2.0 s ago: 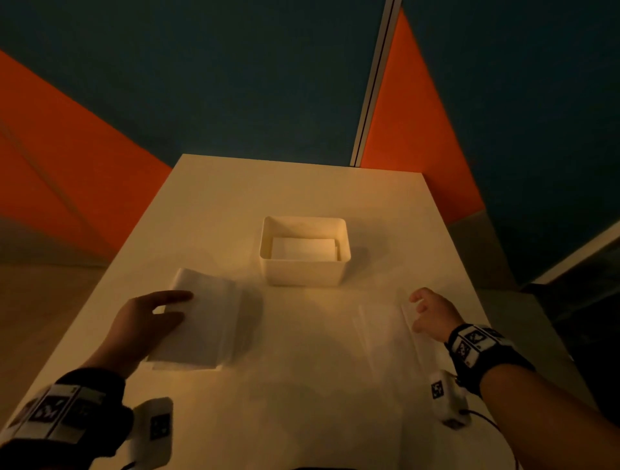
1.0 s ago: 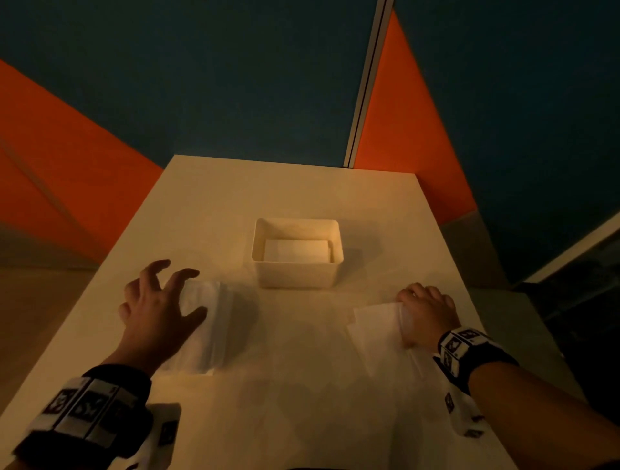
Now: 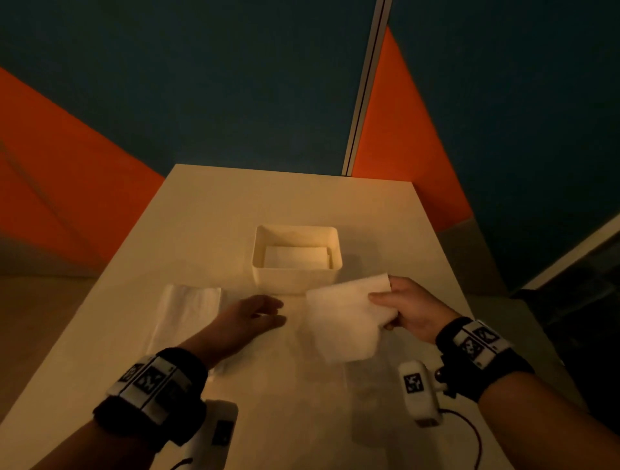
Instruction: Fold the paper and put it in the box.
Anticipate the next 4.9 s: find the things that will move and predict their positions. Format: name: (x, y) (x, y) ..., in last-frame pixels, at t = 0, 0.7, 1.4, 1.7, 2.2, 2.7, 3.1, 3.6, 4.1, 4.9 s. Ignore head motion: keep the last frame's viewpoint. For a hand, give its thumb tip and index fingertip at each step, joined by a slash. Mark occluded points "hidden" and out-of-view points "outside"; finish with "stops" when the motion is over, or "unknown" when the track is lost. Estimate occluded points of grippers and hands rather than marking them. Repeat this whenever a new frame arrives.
white paper sheet: (346, 318) (310, 310) (210, 315) (182, 328) (191, 330) (172, 307) stops
white paper sheet: hidden (361, 351) (361, 351) (361, 351) (361, 351) (364, 344) (359, 322) (323, 298) (321, 305) (245, 323)
left hand: (285, 315)/(287, 306) (267, 272)/(291, 285) (207, 317)/(215, 293) (176, 328)/(182, 303) (188, 345)/(189, 317) (229, 329)/(222, 298) (272, 324)/(278, 318) (292, 293)/(300, 276) (271, 277)/(290, 282) (229, 315)/(242, 294)
right hand: (369, 295)/(360, 288) (361, 277)/(342, 285) (347, 324)/(348, 301) (373, 357)/(373, 313) (381, 349)/(377, 311) (380, 359)/(381, 327) (369, 309)/(364, 303) (345, 292)/(338, 269) (346, 296)/(340, 288) (325, 302)/(319, 299)

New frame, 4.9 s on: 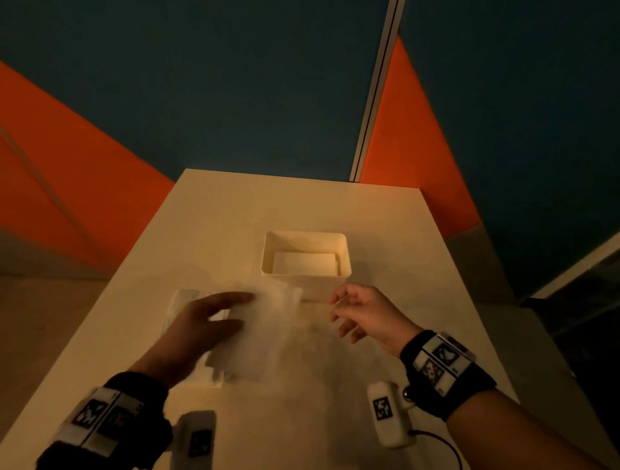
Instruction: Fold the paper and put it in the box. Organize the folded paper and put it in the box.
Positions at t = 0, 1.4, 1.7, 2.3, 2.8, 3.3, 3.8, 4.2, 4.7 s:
white paper sheet: (257, 329) (213, 342) hidden hidden hidden hidden hidden hidden hidden
stack of folded white paper: hidden (213, 342) (210, 335) (312, 295) (322, 314) (323, 323) (323, 314) (321, 322) (322, 324)
left hand: (239, 321)/(252, 300) (227, 324)/(196, 276) (208, 311)/(178, 296) (301, 318)/(298, 303) (303, 315)/(280, 263) (290, 336)/(314, 302) (299, 318)/(292, 281) (295, 326)/(306, 286) (291, 327)/(304, 302)
right hand: (335, 309)/(329, 306) (374, 352)/(378, 337) (359, 331)/(361, 313) (327, 274)/(310, 277) (343, 325)/(352, 267) (348, 341)/(336, 309) (340, 322)/(347, 284) (347, 332)/(336, 296) (347, 332)/(338, 308)

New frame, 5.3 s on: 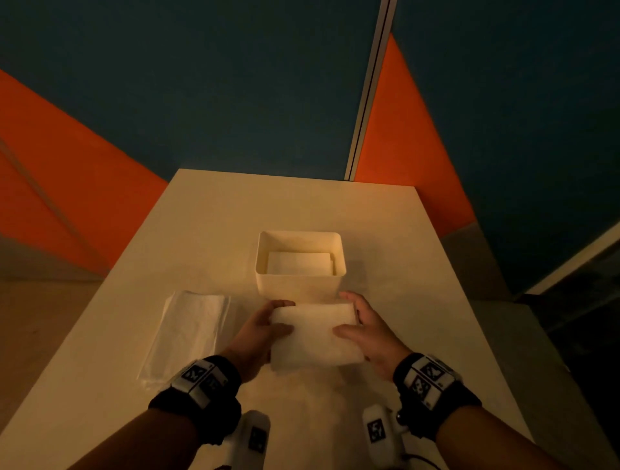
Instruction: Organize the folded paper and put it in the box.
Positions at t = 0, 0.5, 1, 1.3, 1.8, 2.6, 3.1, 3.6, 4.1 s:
stack of folded white paper: (315, 335) (315, 338) (309, 258) (301, 248) (300, 255) (294, 257) stops
stack of folded white paper: (186, 335) (186, 335) (186, 335) (186, 335) (186, 335) (196, 329) (195, 335) (240, 332) (288, 298)
left hand: (294, 328)/(295, 307) (292, 335)/(292, 304) (278, 262)/(285, 254) (278, 248)/(278, 241) (283, 264)/(274, 271) (203, 338)/(163, 322) (191, 334)/(166, 322) (247, 318)/(244, 299) (243, 291)/(270, 267)
right hand: (332, 329)/(334, 296) (336, 337)/(333, 305) (341, 266)/(339, 260) (323, 254)/(324, 257) (318, 262)/(329, 265) (257, 302)/(252, 300) (314, 330)/(309, 333) (272, 319)/(275, 267) (315, 293)/(321, 247)

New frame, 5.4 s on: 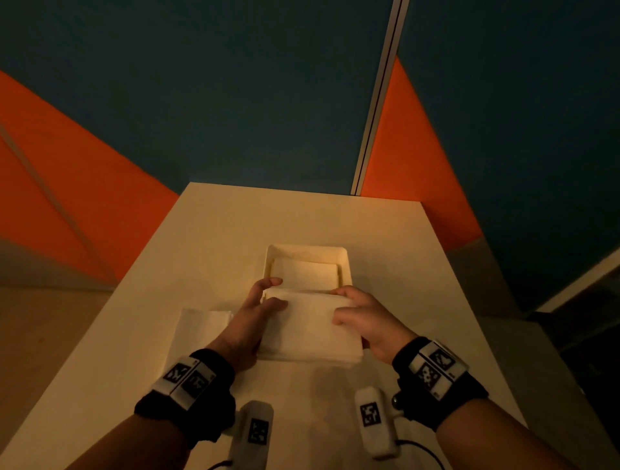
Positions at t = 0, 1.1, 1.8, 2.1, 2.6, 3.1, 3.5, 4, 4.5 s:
stack of folded white paper: (310, 327) (307, 259) (298, 269) stops
stack of folded white paper: (197, 333) (197, 333) (197, 333) (197, 333) (197, 333) (190, 346) (191, 342) (167, 333) (268, 286)
left hand: (284, 301)/(285, 282) (282, 257)/(281, 250) (258, 280)/(235, 261) (241, 346)/(194, 307) (240, 355)/(191, 315) (227, 340)/(199, 314) (226, 345)/(198, 314) (197, 327)/(184, 338) (279, 331)/(278, 305)
right hand: (333, 318)/(324, 299) (329, 260)/(328, 266) (323, 262)/(326, 254) (332, 298)/(328, 290) (341, 301)/(335, 290) (337, 300)/(331, 293) (331, 297)/(326, 289) (318, 295)/(314, 287) (292, 287)/(305, 250)

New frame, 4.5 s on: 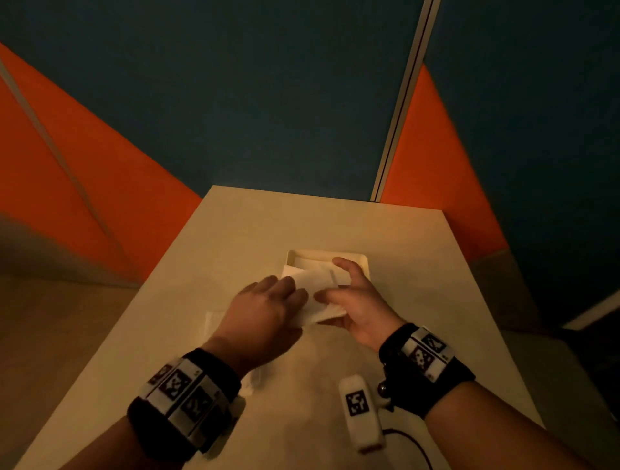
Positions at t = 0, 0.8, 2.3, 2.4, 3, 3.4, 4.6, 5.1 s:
stack of folded white paper: (310, 295) (323, 303) (332, 340) (333, 348) (307, 295) (311, 304) (329, 265) (327, 275)
left hand: (301, 336)/(300, 310) (276, 270)/(308, 280) (322, 334)/(308, 301) (321, 342)/(313, 310) (311, 290)/(309, 276) (319, 299)/(308, 273) (306, 266)/(303, 254) (305, 280)/(303, 272)
right hand: (313, 293)/(326, 257) (347, 290)/(360, 224) (349, 337)/(353, 295) (349, 345)/(356, 302) (337, 302)/(354, 279) (312, 310)/(318, 272) (354, 272)/(351, 268) (347, 282)/(352, 277)

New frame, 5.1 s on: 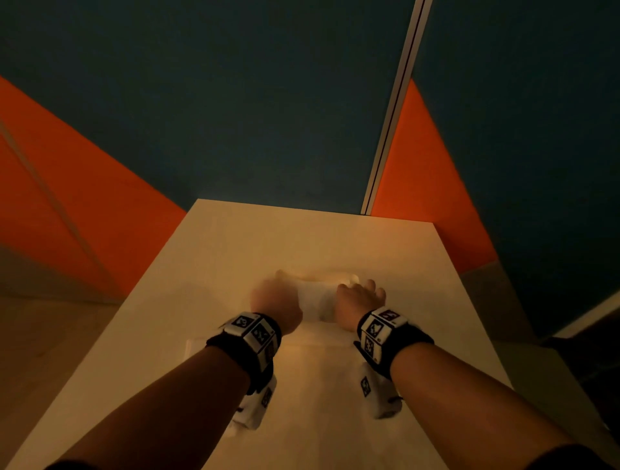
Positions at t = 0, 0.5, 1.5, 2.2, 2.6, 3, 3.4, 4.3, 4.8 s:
stack of folded white paper: (316, 298) (320, 312) stops
stack of folded white paper: (196, 347) (196, 347) (230, 390) (327, 302) (302, 302) (296, 322) (301, 326) (293, 317) (302, 323)
left hand: (292, 304)/(290, 294) (250, 350)/(209, 316) (240, 385)/(235, 358) (262, 304)/(273, 316) (301, 300)/(310, 286) (306, 319)/(307, 299) (301, 323)/(298, 301) (298, 303)/(274, 256) (305, 304)/(283, 272)
right hand: (337, 305)/(342, 299) (351, 314)/(350, 302) (346, 348)/(343, 335) (344, 305)/(378, 263) (319, 331)/(351, 271) (294, 335)/(307, 289) (306, 328)/(321, 273) (317, 314)/(305, 314) (321, 324)/(305, 317)

